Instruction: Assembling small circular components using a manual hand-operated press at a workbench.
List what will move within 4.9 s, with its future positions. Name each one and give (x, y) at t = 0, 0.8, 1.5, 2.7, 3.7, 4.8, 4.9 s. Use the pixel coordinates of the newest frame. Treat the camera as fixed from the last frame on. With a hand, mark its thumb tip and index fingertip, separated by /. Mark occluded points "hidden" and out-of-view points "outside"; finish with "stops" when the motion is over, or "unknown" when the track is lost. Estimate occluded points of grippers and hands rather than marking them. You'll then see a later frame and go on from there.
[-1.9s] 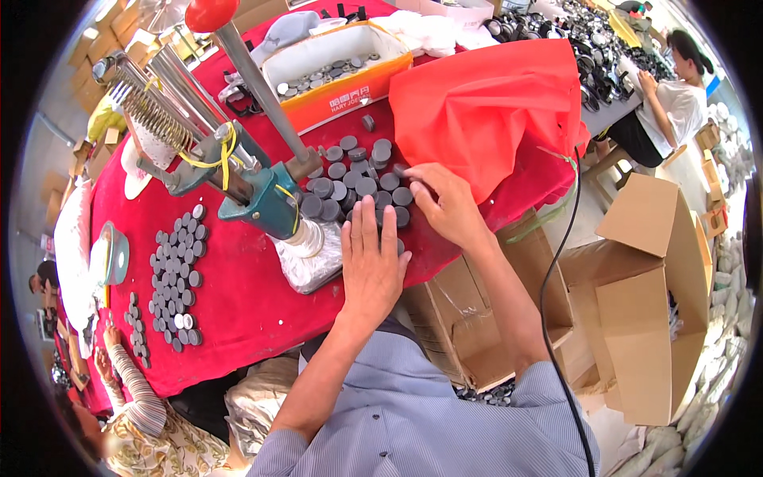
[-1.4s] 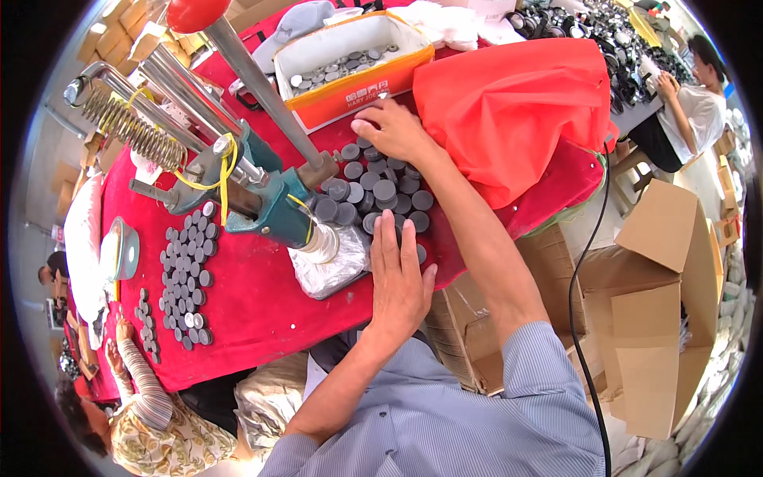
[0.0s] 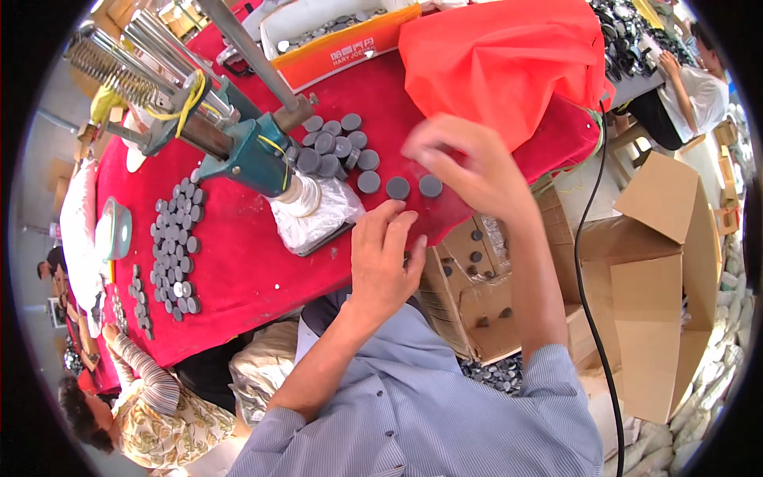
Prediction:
press lever with red knob: (244, 45) (244, 45) (244, 45) (244, 45) (244, 45) outside outside
pile of gray discs: (337, 149) (356, 172) (462, 203) (483, 272) stops
gray disc: hidden hidden hidden hidden (185, 308) (213, 305) (218, 301)
left hand: (417, 241)/(413, 214) (401, 237)/(392, 209) (461, 238)/(458, 210) (435, 206)/(446, 191) (235, 289)/(230, 281) (227, 310)/(209, 299) (234, 302)/(216, 291)
right hand: (427, 156)/(415, 150) (315, 144)/(311, 140) (457, 198)/(453, 185) (561, 229)/(554, 200) (480, 153)/(464, 134) unknown

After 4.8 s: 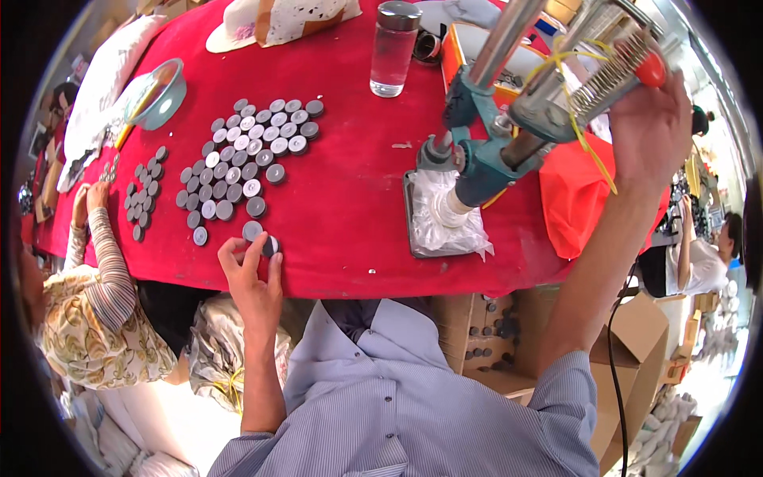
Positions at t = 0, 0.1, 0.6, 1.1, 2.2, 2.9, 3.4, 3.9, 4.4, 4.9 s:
press lever with red knob: (602, 101) (623, 107) (581, 108) (571, 106) (580, 111) (607, 200) (577, 230) (595, 231) (579, 230) (577, 236)
gray disc: (271, 247) (286, 248) (436, 212) (434, 177) (444, 213) (442, 217) (443, 215) (443, 214) (442, 213) (449, 211)
left hand: (274, 258)/(262, 237) (291, 256)/(281, 234) (434, 222)/(422, 189) (426, 184)/(414, 154) (451, 218)/(443, 183) (454, 223)/(445, 180) (446, 223)/(442, 179) (447, 220)/(440, 175) (447, 223)/(442, 173) (455, 219)/(452, 176)
right hand: (679, 71)/(644, 37) (688, 92)/(667, 63) (672, 59)/(639, 42) (668, 55)/(634, 35) (675, 63)/(642, 42) (684, 285)/(659, 285) (596, 342)/(579, 343) (637, 322)/(602, 322) (606, 338)/(574, 333) (628, 318)/(599, 318)

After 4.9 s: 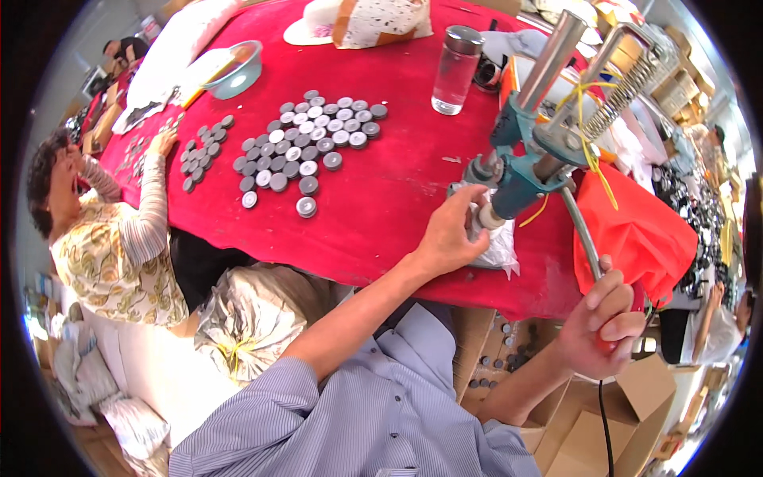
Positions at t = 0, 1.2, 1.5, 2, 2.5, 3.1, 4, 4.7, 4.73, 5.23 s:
press lever with red knob: (584, 236) (624, 153) (625, 157) (588, 233) (580, 242) (617, 163) (616, 132) (614, 135) (616, 137) (620, 132)
gray disc: (478, 222) (458, 211) (456, 216) (530, 229) stops
gray disc: (306, 206) (306, 206) (306, 206) (306, 206) (310, 190) (466, 212) (471, 226) stops
left hand: (483, 232)/(485, 190) (467, 225)/(455, 178) (480, 227)/(467, 177) (452, 227)/(449, 178) (309, 197)/(306, 180) (453, 222)/(454, 202) (473, 231)/(469, 212) (480, 237)/(460, 196) (481, 237)/(462, 196) (487, 234)/(466, 189)
right hand: (633, 339)/(604, 337) (695, 109)/(663, 94) (710, 115)/(675, 106) (637, 342)/(609, 330) (621, 352)/(589, 335) (701, 130)/(667, 120) (691, 74)/(659, 69) (687, 71)/(656, 70) (689, 72)/(657, 71) (693, 80)/(661, 69)

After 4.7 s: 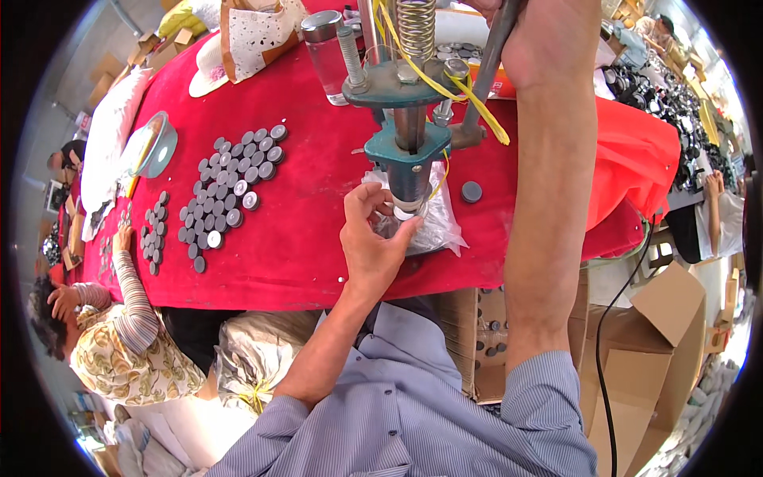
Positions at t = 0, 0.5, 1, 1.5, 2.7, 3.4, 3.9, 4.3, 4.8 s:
press lever with red knob: (495, 50) (501, 42) (515, 159) (514, 171) (505, 206) (509, 62) (512, 205) (508, 209) (550, 164)
gray disc: (403, 215) (402, 216) (457, 180) stops
gray disc: (234, 218) (234, 218) (234, 218) (234, 218) (264, 204) (400, 217) (443, 180) stops
gray disc: (266, 171) (266, 171) (266, 171) (266, 171) (266, 171) (266, 171) (266, 171) (279, 156) (268, 174)
left hand: (418, 221)/(378, 188) (423, 215)/(380, 178) (422, 216)/(378, 176) (423, 213)/(380, 173) (274, 206)/(265, 190) (416, 215)/(396, 177) (346, 206)/(339, 179) (283, 166)/(275, 147) (274, 178)/(268, 165)

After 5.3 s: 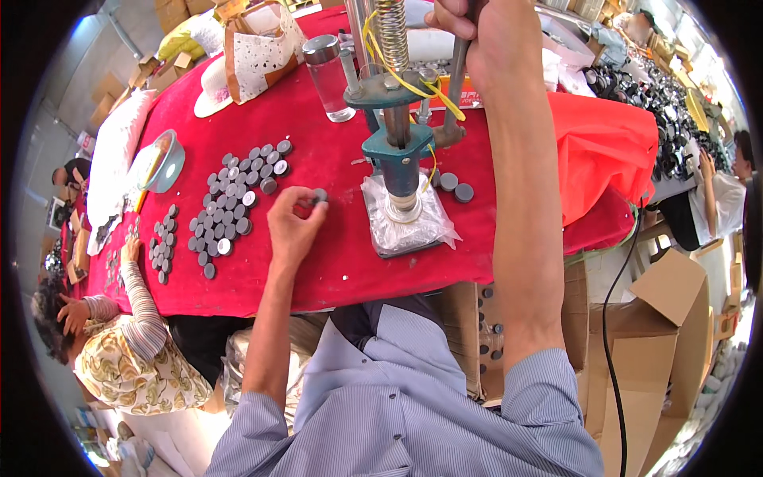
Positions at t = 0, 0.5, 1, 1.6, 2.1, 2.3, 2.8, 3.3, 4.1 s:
press lever with red knob: (460, 57) (468, 64) (486, 193) (484, 172) (457, 58) (459, 62) (483, 193) (480, 180) (466, 75)
gray disc: (318, 197) (396, 209) (428, 180) (428, 180) (428, 180) (428, 180) hidden hidden hidden
gray disc: (268, 186) (268, 186) (281, 187) (268, 187) (363, 212) (394, 212) (446, 210) stops
gray disc: (280, 167) (280, 167) (280, 167) (280, 167) (280, 167) (280, 167) (280, 167) (288, 171) (391, 211)
left hand: (322, 204)/(315, 195) (409, 212)/(389, 183) (289, 190)/(279, 179) (275, 191)/(265, 176) (371, 222)/(356, 198) (407, 219)/(388, 187) (337, 199)/(325, 174) (294, 178)/(285, 163) (406, 216)/(389, 180)
right hand: outside outside (571, 303)/(524, 297) (610, 259)/(555, 245) outside outside (568, 298)/(527, 292) (597, 279)/(541, 269) outside

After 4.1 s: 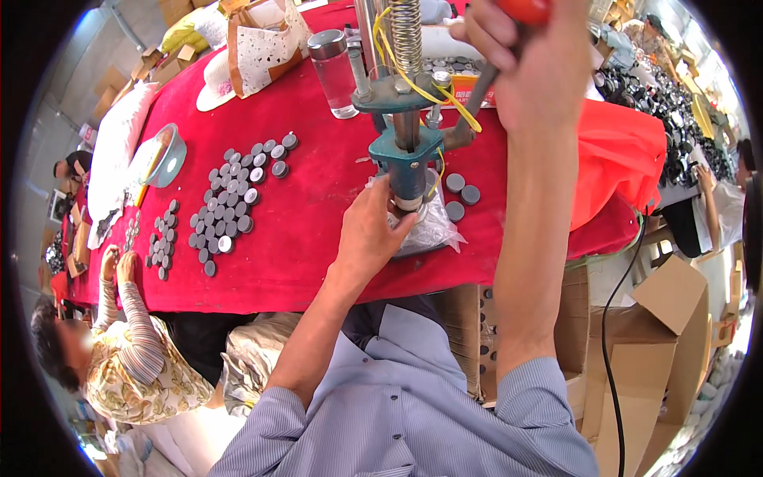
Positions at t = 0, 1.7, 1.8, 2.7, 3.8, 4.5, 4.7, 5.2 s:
press lever with red knob: (486, 78) (498, 90) (499, 101) (513, 193) (497, 102) (502, 189) (499, 167) (490, 62)
gray disc: (280, 169) (401, 214) (399, 214) hidden hidden hidden hidden hidden
gray disc: (290, 142) (290, 142) (290, 142) (307, 141) (401, 213) hidden hidden hidden
gray disc: (256, 175) (256, 175) (256, 175) (256, 175) (256, 175) (256, 175) (280, 160) (398, 210)
left hand: (413, 217)/(398, 180) (416, 215)/(399, 181) (415, 214)/(396, 180) (320, 150)/(312, 141) (413, 221)/(386, 175) (290, 158)/(284, 145) (289, 159)/(286, 148) (405, 224)/(387, 191)
right hand: outside outside (588, 13)/(527, 6) (591, 290)/(572, 277) (625, 40)/(551, 43) (595, 299)/(556, 294) (625, 263)/(585, 258) outside

